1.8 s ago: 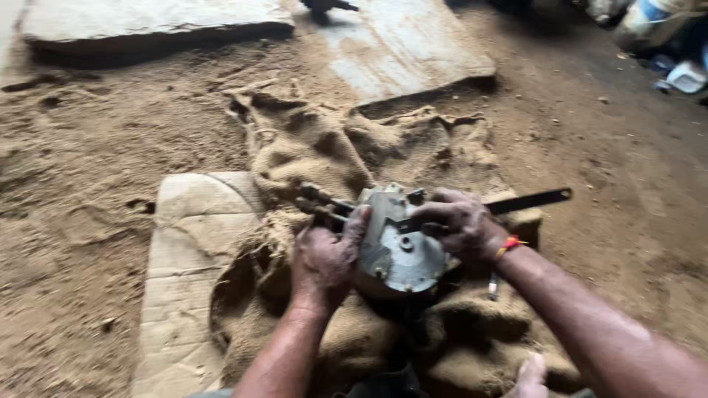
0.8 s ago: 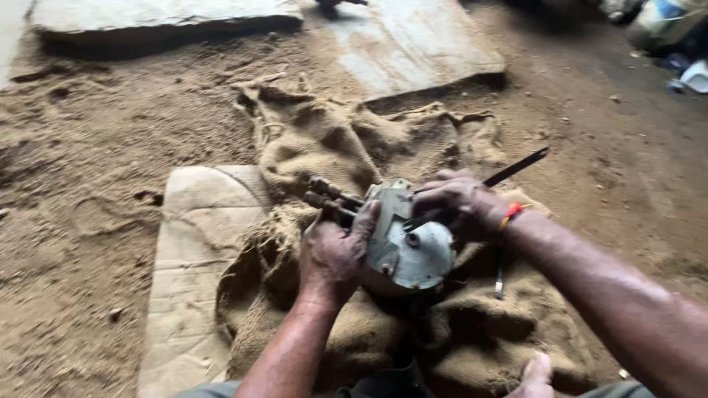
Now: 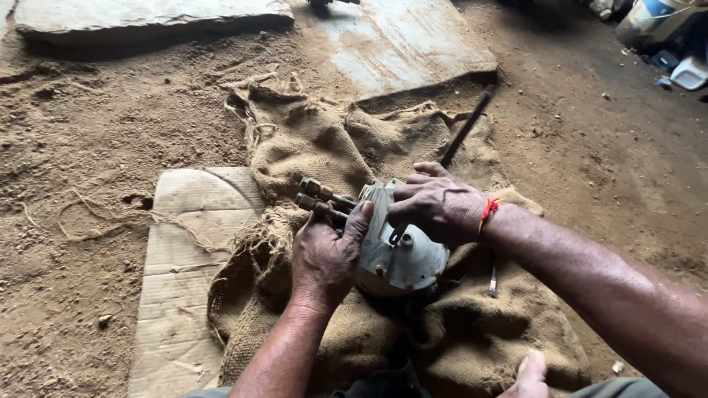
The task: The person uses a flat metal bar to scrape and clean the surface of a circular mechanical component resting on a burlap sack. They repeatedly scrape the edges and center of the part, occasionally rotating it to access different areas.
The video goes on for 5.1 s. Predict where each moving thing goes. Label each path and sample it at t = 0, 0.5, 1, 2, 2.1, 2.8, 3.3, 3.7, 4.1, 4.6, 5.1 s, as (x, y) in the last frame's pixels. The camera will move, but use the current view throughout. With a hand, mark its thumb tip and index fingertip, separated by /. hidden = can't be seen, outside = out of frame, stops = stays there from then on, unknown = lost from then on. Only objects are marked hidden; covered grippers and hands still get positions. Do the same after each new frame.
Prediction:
flat metal scraper blade: (444, 165) (542, 252) (631, 286) (565, 328) stops
round metal component with two pipes: (402, 243) (398, 242) (413, 242) (418, 253) (420, 248) (408, 245) (401, 256) (411, 247) (398, 246) (403, 242) (407, 240)
dark cloth rag: (385, 383) (385, 383) (385, 383) (385, 383) (385, 383) (429, 335) (377, 226) (381, 225) (376, 233) (327, 350) (379, 228)
left hand: (365, 209)/(353, 239) (359, 208)/(343, 250) (365, 214)/(343, 244) (350, 197)/(348, 204) (332, 198)/(325, 185) (375, 216)/(357, 220) (366, 216)/(355, 239) (367, 214)/(354, 249) (365, 213)/(344, 252) (366, 207)/(343, 259) (375, 208)/(358, 232)
right hand: (416, 225)/(392, 217) (459, 264)/(448, 259) (488, 308)/(497, 298) (430, 347)/(436, 335) (413, 357)/(421, 339) (449, 302)/(431, 288) (376, 214)/(372, 203) (375, 254)/(376, 235) (390, 194)/(387, 179) (392, 286)/(382, 275) (383, 214)/(385, 178)

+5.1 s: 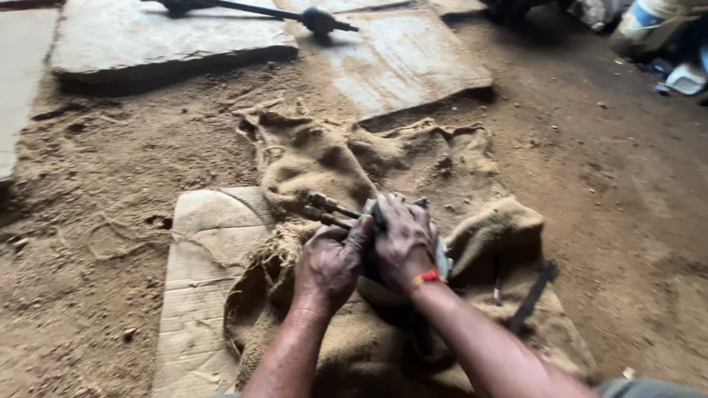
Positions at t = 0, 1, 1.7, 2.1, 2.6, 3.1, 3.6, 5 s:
flat metal scraper blade: (525, 307) (525, 307) (525, 307) (525, 307) (525, 307) (525, 307) (525, 307) (537, 326)
dark cloth rag: (379, 241) (393, 257) (416, 265) (438, 280) (406, 305) (453, 325) (385, 377) (397, 377)
left hand: (368, 221)/(356, 245) (360, 233)/(353, 256) (362, 226)/(356, 247) (360, 229)/(348, 246) (359, 227)/(341, 269) (360, 230)/(348, 261) (356, 223)/(350, 246) (358, 223)/(349, 240)
right hand: (379, 227)/(379, 194) (416, 286)/(393, 250) (428, 295)/(405, 270) (441, 307)/(429, 293) (414, 315)/(391, 285) (464, 316)/(449, 299) (395, 393)/(390, 347) (473, 287)/(459, 273)

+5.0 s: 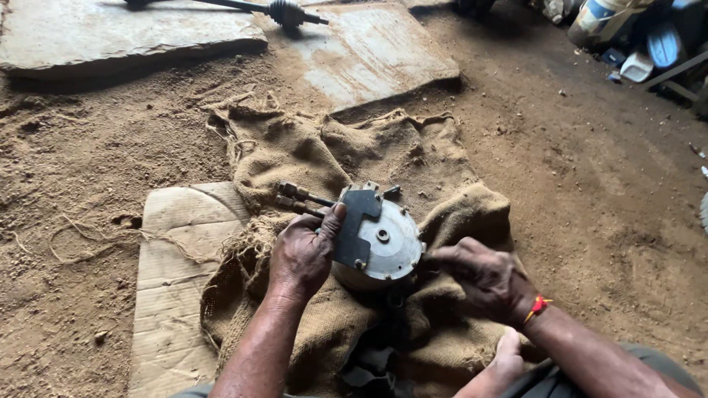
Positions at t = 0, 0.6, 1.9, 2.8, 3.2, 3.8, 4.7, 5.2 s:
flat metal scraper blade: (503, 298) (523, 276) (554, 280) (556, 277) (551, 264) (553, 271) (551, 269) (536, 266)
round metal component with two pipes: (377, 237) (386, 229) (391, 235) (398, 234) (398, 231) (401, 233) (398, 234) (396, 235)
left hand: (337, 211)/(329, 229) (341, 207)/(334, 239) (371, 245)/(344, 228) (373, 250)/(348, 234) (375, 249)/(349, 236) (374, 250)/(350, 237) (365, 253)/(343, 239) (375, 249)/(354, 235)
right hand: (448, 270)/(435, 257) (434, 262)/(432, 246) (438, 253)/(436, 242) (438, 250)/(430, 240) (432, 248)/(433, 245) (433, 250)/(428, 243) (423, 241)/(418, 229) (428, 242)/(426, 237)

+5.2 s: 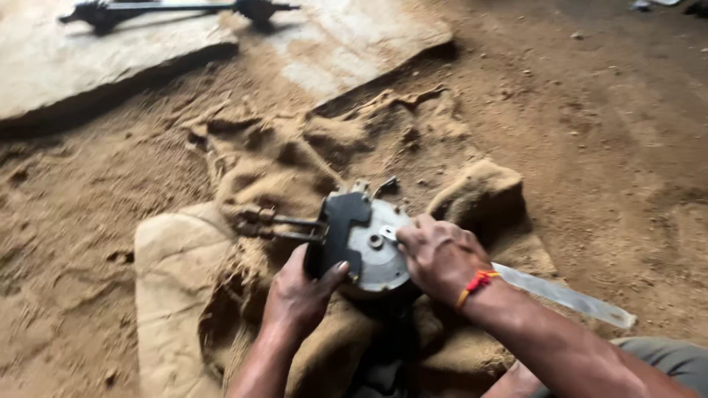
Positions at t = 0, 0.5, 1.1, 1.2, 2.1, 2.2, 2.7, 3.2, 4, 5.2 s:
flat metal scraper blade: (507, 275) (493, 262) (521, 298) (462, 282) (468, 286) (451, 273) (471, 287) (446, 269) (446, 273) (461, 274)
left hand: (346, 263)/(326, 247) (340, 265)/(322, 253) (338, 265)/(318, 252) (340, 266)/(318, 249) (336, 268)/(311, 248) (340, 263)/(318, 250) (341, 264)/(313, 244) (339, 266)/(317, 249) (344, 261)/(321, 239) (343, 267)/(315, 246)
right hand: (406, 243)/(405, 238) (400, 243)/(400, 239) (406, 256)/(401, 242) (409, 252)/(404, 243) (403, 257)/(400, 242) (407, 257)/(409, 247) (406, 258)/(403, 240) (399, 252)/(401, 241) (400, 251)/(397, 237) (387, 245)/(387, 227)

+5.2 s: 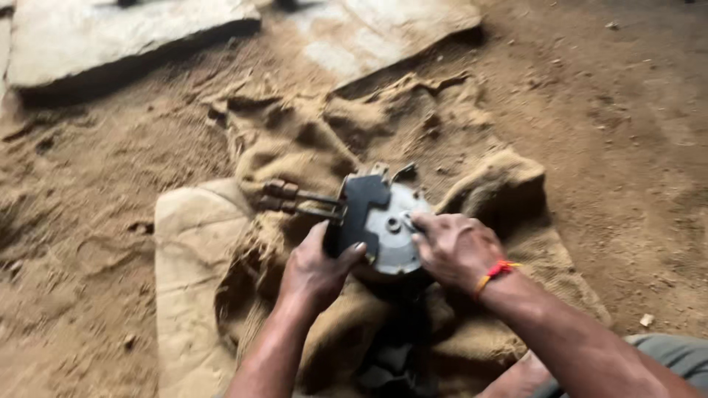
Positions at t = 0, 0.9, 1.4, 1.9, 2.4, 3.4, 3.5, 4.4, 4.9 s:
flat metal scraper blade: (470, 265) (463, 253) (453, 263) (464, 254) (464, 264) (463, 255) (453, 257) (458, 255) (462, 260)

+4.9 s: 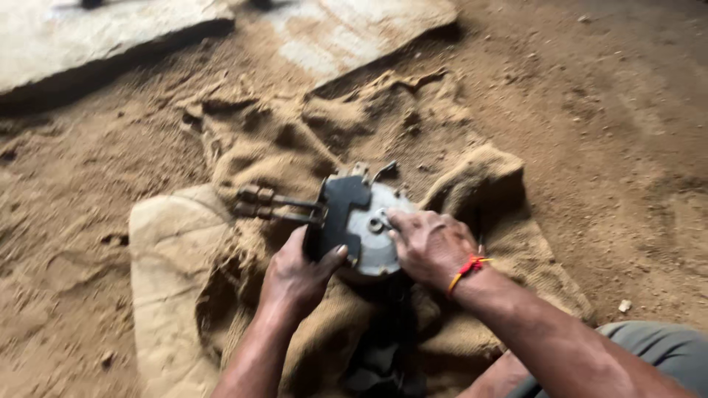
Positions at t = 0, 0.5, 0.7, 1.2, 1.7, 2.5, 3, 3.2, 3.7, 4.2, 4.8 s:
flat metal scraper blade: (448, 261) (444, 260) (452, 280) (460, 277) (440, 261) (442, 257) (442, 266) (442, 267) (447, 270) (462, 317) (454, 328)
left hand: (341, 254)/(317, 239) (340, 256)/(318, 239) (339, 254)/(317, 238) (337, 253)/(317, 237) (339, 255)/(317, 235) (342, 252)/(324, 236) (321, 249)/(319, 232) stops
right hand: (390, 230)/(389, 218) (385, 235)/(386, 218) (407, 259)/(400, 222) (398, 249)/(389, 228) (395, 241)/(387, 229) (394, 236)/(387, 216) (390, 243)/(381, 224) (390, 245)/(380, 225) (395, 253)/(386, 232) (402, 253)/(399, 231) (399, 248)/(402, 228)

